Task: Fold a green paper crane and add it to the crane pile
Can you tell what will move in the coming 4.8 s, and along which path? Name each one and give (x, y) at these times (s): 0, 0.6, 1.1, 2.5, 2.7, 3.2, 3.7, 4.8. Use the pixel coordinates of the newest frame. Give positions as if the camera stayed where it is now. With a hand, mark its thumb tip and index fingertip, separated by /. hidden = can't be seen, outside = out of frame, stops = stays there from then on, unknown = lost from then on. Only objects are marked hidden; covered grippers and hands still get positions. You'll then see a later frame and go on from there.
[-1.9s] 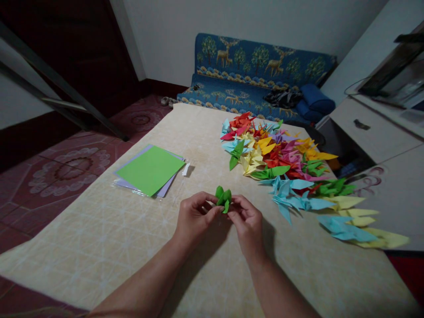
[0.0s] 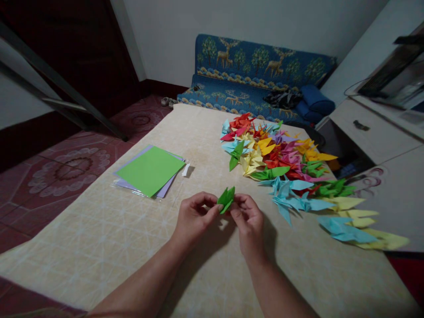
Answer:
green origami paper crane: (226, 200) (228, 197) (226, 199) (222, 202) (223, 208) (225, 216) (230, 213) (225, 204)
left hand: (223, 206)/(220, 207) (226, 208)/(220, 211) (231, 215)/(222, 206) (224, 208)/(221, 208) (227, 207)/(223, 210) (229, 209)/(225, 216) (234, 220)/(228, 225) (221, 201)/(223, 220)
right hand: (230, 205)/(231, 200) (228, 203)/(228, 203) (229, 202)/(229, 204) (225, 207)/(225, 208) (227, 205)/(228, 215) (228, 202)/(233, 213) (223, 207)/(229, 208) (231, 201)/(234, 205)

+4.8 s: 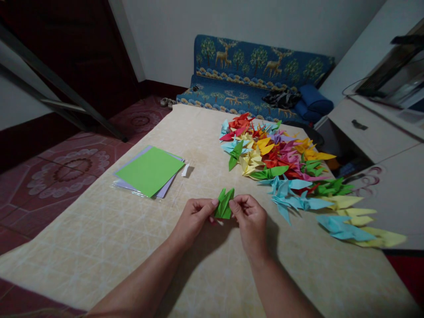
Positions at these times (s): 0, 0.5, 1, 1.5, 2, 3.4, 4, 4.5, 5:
green origami paper crane: (225, 204) (225, 208) (225, 213) (228, 209) (229, 212) (219, 198) (230, 210) (232, 212) (227, 205)
left hand: (220, 200)/(222, 220) (221, 204)/(214, 224) (222, 207)/(217, 221) (226, 209)/(222, 224) (225, 209)/(224, 223) (221, 200)/(219, 213) (229, 211)/(222, 225) (230, 218)/(228, 227) (229, 212)/(219, 198)
right hand: (230, 200)/(233, 205) (226, 205)/(229, 206) (224, 209)/(226, 211) (228, 207)/(230, 211) (224, 205)/(228, 212) (220, 208)/(226, 226) (225, 203)/(230, 210) (249, 192)/(238, 208) (235, 196)/(233, 199)

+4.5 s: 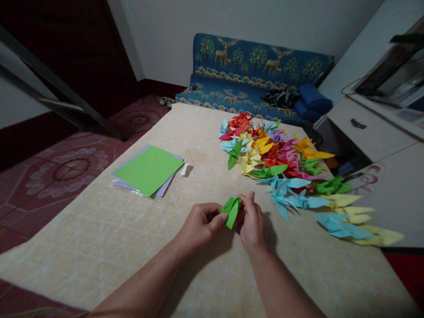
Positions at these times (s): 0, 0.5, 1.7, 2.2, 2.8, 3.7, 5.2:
green origami paper crane: (231, 211) (226, 204) (221, 198) (222, 204) (222, 204) (219, 201) (223, 201)
left hand: (229, 216)/(227, 225) (228, 210)/(218, 197) (222, 205)/(220, 202) (226, 207)/(219, 204) (226, 210)/(214, 200) (221, 203)/(216, 194) (225, 206)/(219, 203)
right hand: (248, 191)/(237, 207) (234, 195)/(232, 198) (227, 207)/(223, 205) (228, 208)/(224, 209) (225, 203)/(228, 197) (225, 208)/(224, 200) (225, 203)/(236, 192)

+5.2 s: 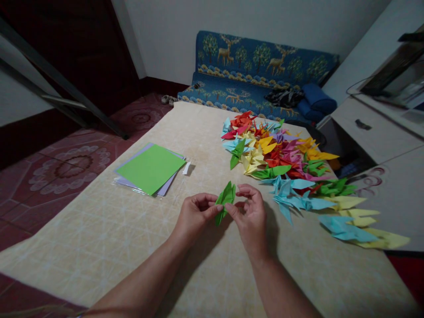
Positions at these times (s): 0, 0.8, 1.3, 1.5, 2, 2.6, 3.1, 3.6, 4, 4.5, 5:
green origami paper crane: (226, 201) (226, 202) (226, 203) (226, 203) (222, 200) (230, 197) (230, 197) (237, 201) (238, 201) (230, 191) (227, 193)
left hand: (228, 206)/(222, 203) (229, 209)/(223, 203) (224, 202)/(223, 201) (224, 202)/(223, 201) (224, 200)/(220, 199) (230, 208)/(222, 201) (226, 201)/(223, 204) (229, 205)/(225, 213) (227, 203)/(223, 217) (232, 191)/(224, 201) (231, 193)/(224, 207)
right hand: (228, 203)/(239, 192) (230, 203)/(231, 199) (232, 207)/(226, 208) (232, 207)/(225, 208) (233, 203)/(231, 203) (229, 200)/(232, 207) (225, 201)/(227, 205) (231, 198)/(231, 206) (237, 193)/(237, 205) (242, 190)/(240, 202) (239, 193)/(236, 196)

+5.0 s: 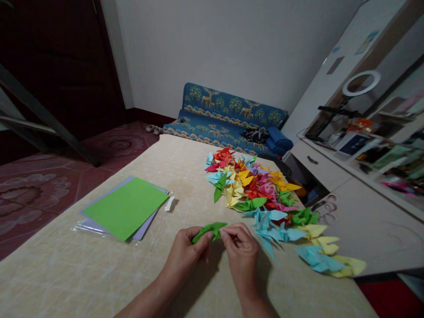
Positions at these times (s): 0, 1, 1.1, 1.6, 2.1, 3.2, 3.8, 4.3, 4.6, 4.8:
left hand: (216, 231)/(209, 248) (218, 234)/(213, 250) (219, 235)/(212, 251) (211, 228)/(206, 249) (209, 226)/(206, 250) (212, 235)/(205, 243) (201, 231)/(202, 234) (198, 228)/(198, 233) (198, 229)/(196, 234) (201, 226)/(198, 230)
right hand: (223, 230)/(221, 234) (223, 231)/(228, 229) (224, 231)/(230, 230) (225, 233)/(230, 238) (227, 231)/(230, 227) (224, 231)/(218, 229) (224, 231)/(225, 231) (222, 232)/(217, 229) (221, 234)/(215, 230) (221, 227)/(222, 221)

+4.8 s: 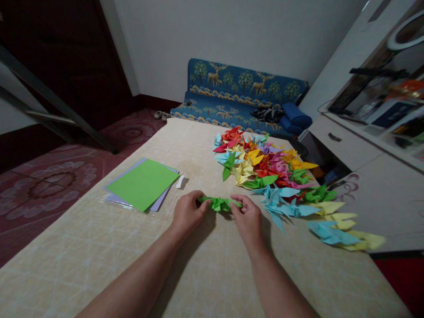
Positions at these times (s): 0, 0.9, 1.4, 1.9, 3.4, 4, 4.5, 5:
left hand: (211, 201)/(208, 205) (215, 193)/(212, 207) (213, 192)/(212, 203) (217, 202)/(209, 205) (208, 199)/(206, 201) (205, 191)/(206, 187) (214, 206)/(215, 205) (210, 192)/(208, 194)
right hand: (230, 202)/(231, 197) (224, 205)/(222, 210) (230, 205)/(226, 205) (231, 206)/(232, 206) unknown

